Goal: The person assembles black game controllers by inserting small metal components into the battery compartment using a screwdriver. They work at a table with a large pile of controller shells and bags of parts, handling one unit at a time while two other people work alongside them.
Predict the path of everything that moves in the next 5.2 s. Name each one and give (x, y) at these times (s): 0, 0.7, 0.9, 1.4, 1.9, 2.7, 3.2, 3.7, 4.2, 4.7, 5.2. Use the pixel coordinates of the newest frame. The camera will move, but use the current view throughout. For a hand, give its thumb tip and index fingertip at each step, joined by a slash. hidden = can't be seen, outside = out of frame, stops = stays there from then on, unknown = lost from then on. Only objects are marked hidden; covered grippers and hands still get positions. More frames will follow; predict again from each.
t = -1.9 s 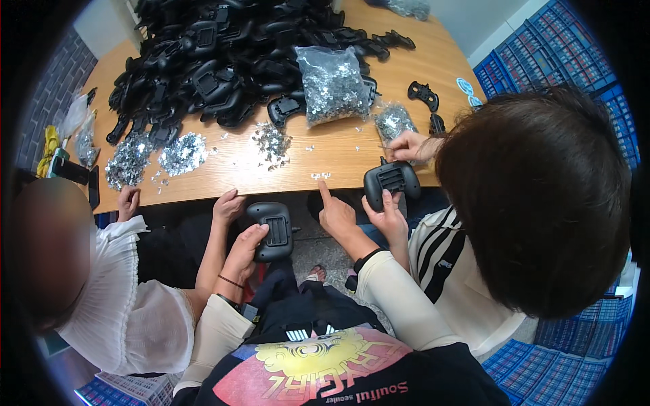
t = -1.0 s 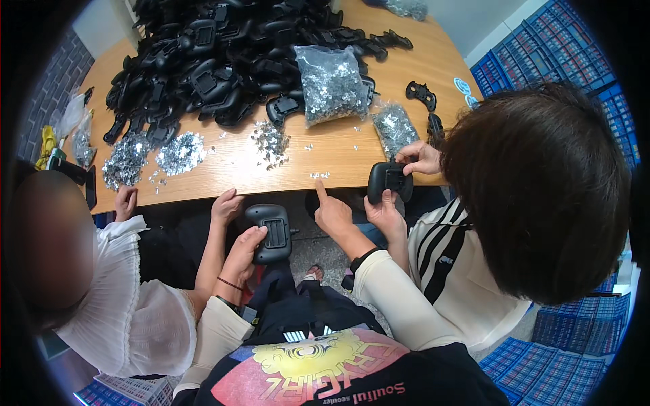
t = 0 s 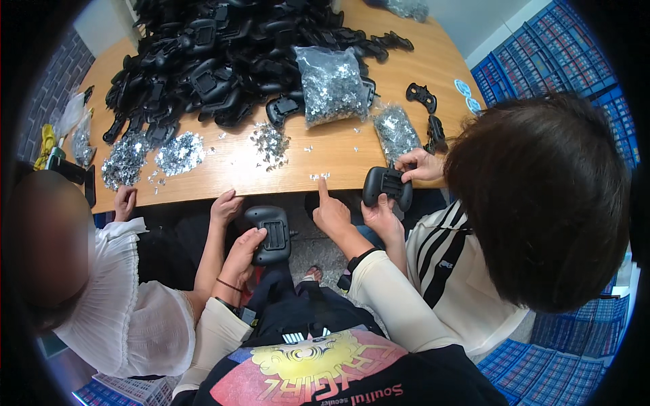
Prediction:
black game controller: (269, 234) (268, 235) (269, 235) (273, 235) (273, 238) (274, 234) (253, 230) (234, 229) (232, 224) (231, 221) (237, 222)
large clear bag of metal parts: (332, 86) (332, 86) (332, 86) (332, 86) (332, 86) (332, 86) (332, 86) (331, 90) (342, 102) (344, 104) (337, 92)
left hand: (264, 231)/(269, 232) (263, 231)/(266, 234) (264, 231)/(267, 234) (266, 231)/(271, 234) (267, 235)/(273, 235) (269, 239)/(270, 238) (250, 233)/(248, 224) (234, 238)/(230, 224) (232, 234)/(228, 216) (232, 231)/(228, 212) (238, 230)/(233, 213)
right hand: (322, 210)/(326, 177) (328, 200)/(331, 178) (315, 209)/(318, 185) (309, 240)/(309, 225) (316, 248)/(317, 235) (312, 237)/(311, 231) (303, 134)/(302, 132) (314, 64)/(316, 63) (332, 70)/(338, 72) (336, 62)/(340, 66) (337, 57)/(341, 62)

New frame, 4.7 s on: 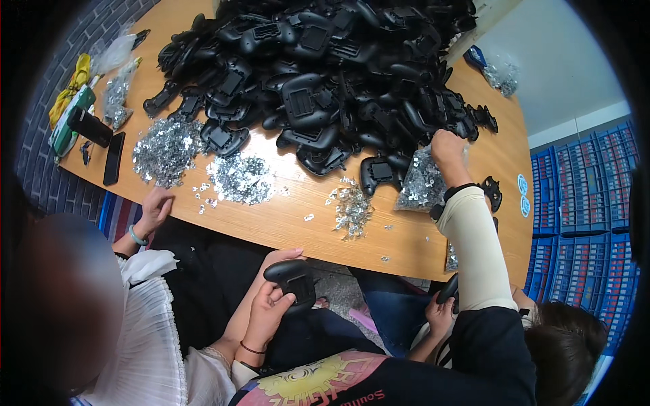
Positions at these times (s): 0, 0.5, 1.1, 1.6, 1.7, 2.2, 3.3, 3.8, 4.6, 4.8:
black game controller: (294, 284) (299, 285) (294, 286) (293, 287) (294, 287) (298, 288) (314, 299) stops
large clear bag of metal parts: (427, 179) (428, 168) (425, 166) (427, 169) (427, 169) (429, 171) (437, 167) stops
small metal battery contact: hidden hidden hidden hidden hidden hidden (400, 223) (409, 218) (417, 210) (411, 225)
left hand: (294, 297)/(291, 272) (299, 295)/(295, 272) (294, 296)/(292, 276) (294, 297)/(291, 275) (294, 296)/(291, 278) (297, 297)/(294, 278) (311, 306)/(308, 297) stops
right hand: (439, 135)/(439, 138) (446, 134)/(445, 139) (423, 138)/(429, 135) (429, 134)/(428, 133) (430, 136)/(429, 135) (432, 132)/(436, 129) (404, 226)/(403, 230) (412, 223)/(415, 219) (418, 213)/(418, 207) (420, 216)/(418, 213)

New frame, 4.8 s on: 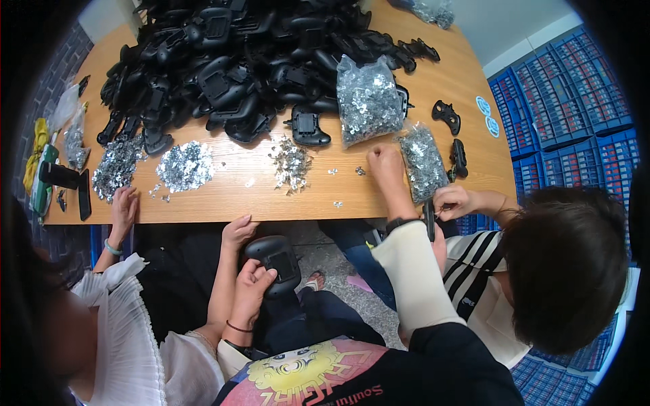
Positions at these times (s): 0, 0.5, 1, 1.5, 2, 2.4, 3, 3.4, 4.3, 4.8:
black game controller: (276, 264) (282, 264) (284, 264) (287, 255) (328, 233) (332, 247) (324, 246) (327, 251) (348, 275) (350, 274)
small metal battery contact: (365, 166) (357, 203) stops
left hand: (275, 273)/(271, 261) (280, 271)/(278, 261) (282, 271)/(278, 263) (288, 258)/(283, 250) (230, 173)/(234, 175) (137, 173)/(138, 169) (146, 161)/(145, 160) (146, 165)/(146, 164) (322, 203)/(319, 201) (312, 201)/(312, 198)
right hand: (371, 155)/(370, 153) (369, 192)/(367, 190) (357, 203)/(359, 200) (347, 196)/(347, 194) (336, 227)/(334, 216) (339, 240)/(340, 230) (330, 239)/(332, 230) (334, 244)/(335, 234) (356, 269)/(357, 260) (358, 268)/(359, 259)

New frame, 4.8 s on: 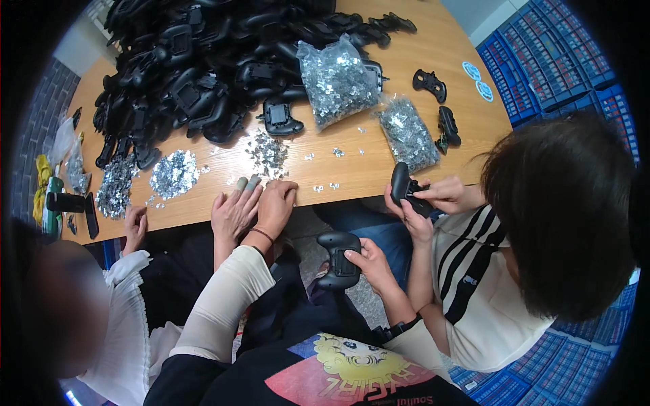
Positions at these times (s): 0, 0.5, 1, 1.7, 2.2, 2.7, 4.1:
small metal battery contact: hidden hidden (291, 206) (295, 199) (298, 194) (300, 190) (283, 202)

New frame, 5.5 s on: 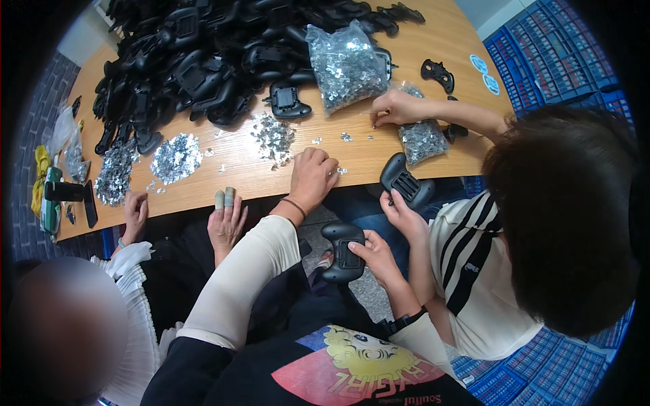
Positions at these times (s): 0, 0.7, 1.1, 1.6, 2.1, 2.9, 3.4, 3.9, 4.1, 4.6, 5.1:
black game controller: (344, 252) (346, 255) (338, 251) (342, 251) (319, 275) (263, 291) (248, 285) (246, 291) (251, 295) (241, 322) (257, 309)
small metal battery contact: (293, 179) (293, 179) (293, 179) (293, 179) (293, 179) (293, 179) (284, 205) (271, 245) (272, 254) (276, 268) (261, 292)
left hand: (336, 173)/(336, 165) (327, 168)/(327, 164) (283, 182)/(283, 178) (280, 183)/(278, 171) (291, 265)/(319, 256) (251, 292)/(256, 273) (237, 291)/(239, 263) (232, 295)/(238, 262) (235, 298)/(241, 266) (224, 325)/(231, 294) (234, 305)/(247, 296)
right hand: (351, 244)/(352, 236) (353, 247)/(354, 240) (346, 243)/(348, 233) (349, 242)/(350, 232) (344, 264)/(334, 248) (298, 177)/(297, 170) (290, 173)/(292, 168) (276, 241)/(276, 233) (277, 255)/(277, 242) (283, 265)/(279, 255) (273, 297)/(262, 278)

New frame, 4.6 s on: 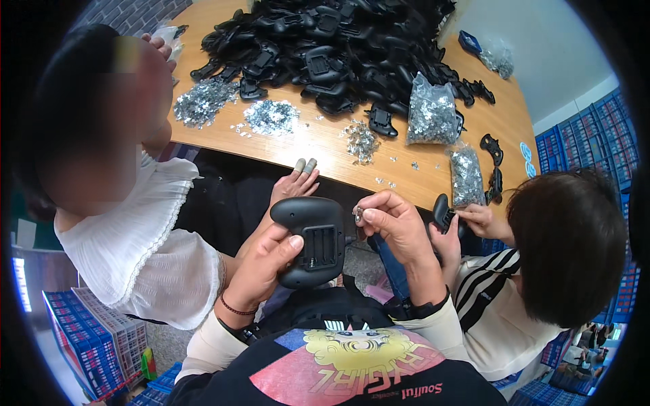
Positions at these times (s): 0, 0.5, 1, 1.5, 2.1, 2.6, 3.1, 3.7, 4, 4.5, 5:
black game controller: (313, 243) (320, 246) (331, 251) (328, 249) (318, 248) (313, 242) (323, 212) (340, 249) (342, 238) (340, 233) (342, 228)
small metal battery contact: (359, 214) (349, 220) (339, 229) (353, 224) (341, 233) (338, 243) (348, 205) (360, 218) (367, 196) hidden hidden
left hand: (301, 235)/(313, 218) (305, 232)/(315, 233) (320, 237)/(328, 236) (317, 237)/(326, 230) (306, 236)/(314, 231) (305, 231)/(320, 212) (326, 231)/(315, 195) (338, 236)/(350, 226) (337, 227)/(348, 212) (340, 230)/(341, 203) (345, 225)/(343, 197)
right hand: (367, 213)/(365, 206) (355, 229)/(355, 210) (352, 236)/(350, 222) (363, 226)/(357, 213) (350, 239)/(347, 218) (347, 249)/(341, 235) (356, 205)/(354, 198) (368, 214)/(359, 208) (373, 206)/(370, 191) (365, 210)/(363, 195) (361, 213)/(360, 193)

